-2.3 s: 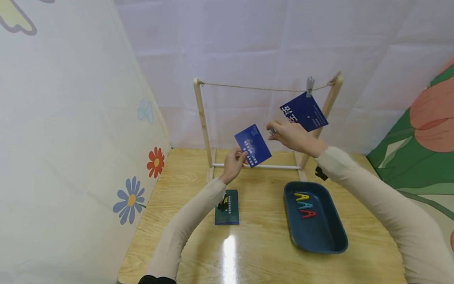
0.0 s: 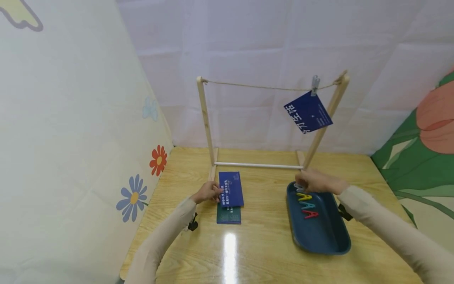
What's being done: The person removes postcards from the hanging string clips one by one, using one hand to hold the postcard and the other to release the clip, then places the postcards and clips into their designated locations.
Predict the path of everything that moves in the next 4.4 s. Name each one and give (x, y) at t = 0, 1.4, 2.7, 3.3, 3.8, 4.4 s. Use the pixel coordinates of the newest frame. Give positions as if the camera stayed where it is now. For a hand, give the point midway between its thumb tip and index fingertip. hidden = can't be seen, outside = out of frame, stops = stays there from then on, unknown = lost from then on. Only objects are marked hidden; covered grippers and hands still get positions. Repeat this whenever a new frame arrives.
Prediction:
blue postcard with small white text: (231, 189) (230, 204) stops
gray clothespin: (299, 186) (313, 218) (309, 224) (311, 224) (315, 226) (315, 226)
left hand: (231, 191) (228, 204) (227, 204) (228, 206) (229, 207) (233, 194)
right hand: (312, 191) (328, 220) (325, 226) (327, 226) (326, 226) (323, 208)

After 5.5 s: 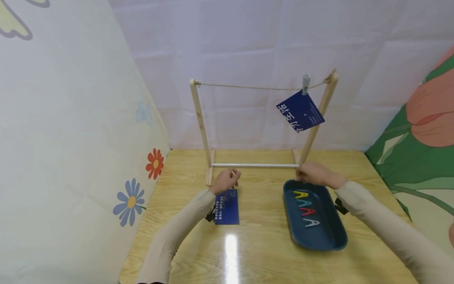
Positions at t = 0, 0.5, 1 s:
left hand: (249, 175) (260, 172) (270, 164)
right hand: (307, 181) (302, 165) (300, 149)

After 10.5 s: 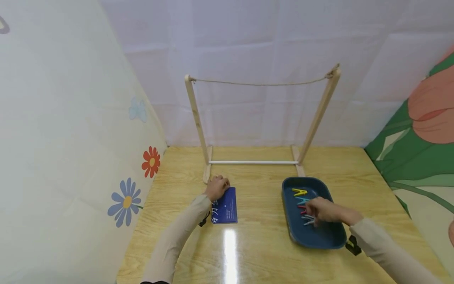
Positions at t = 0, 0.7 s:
gray clothespin: (304, 209) (310, 230)

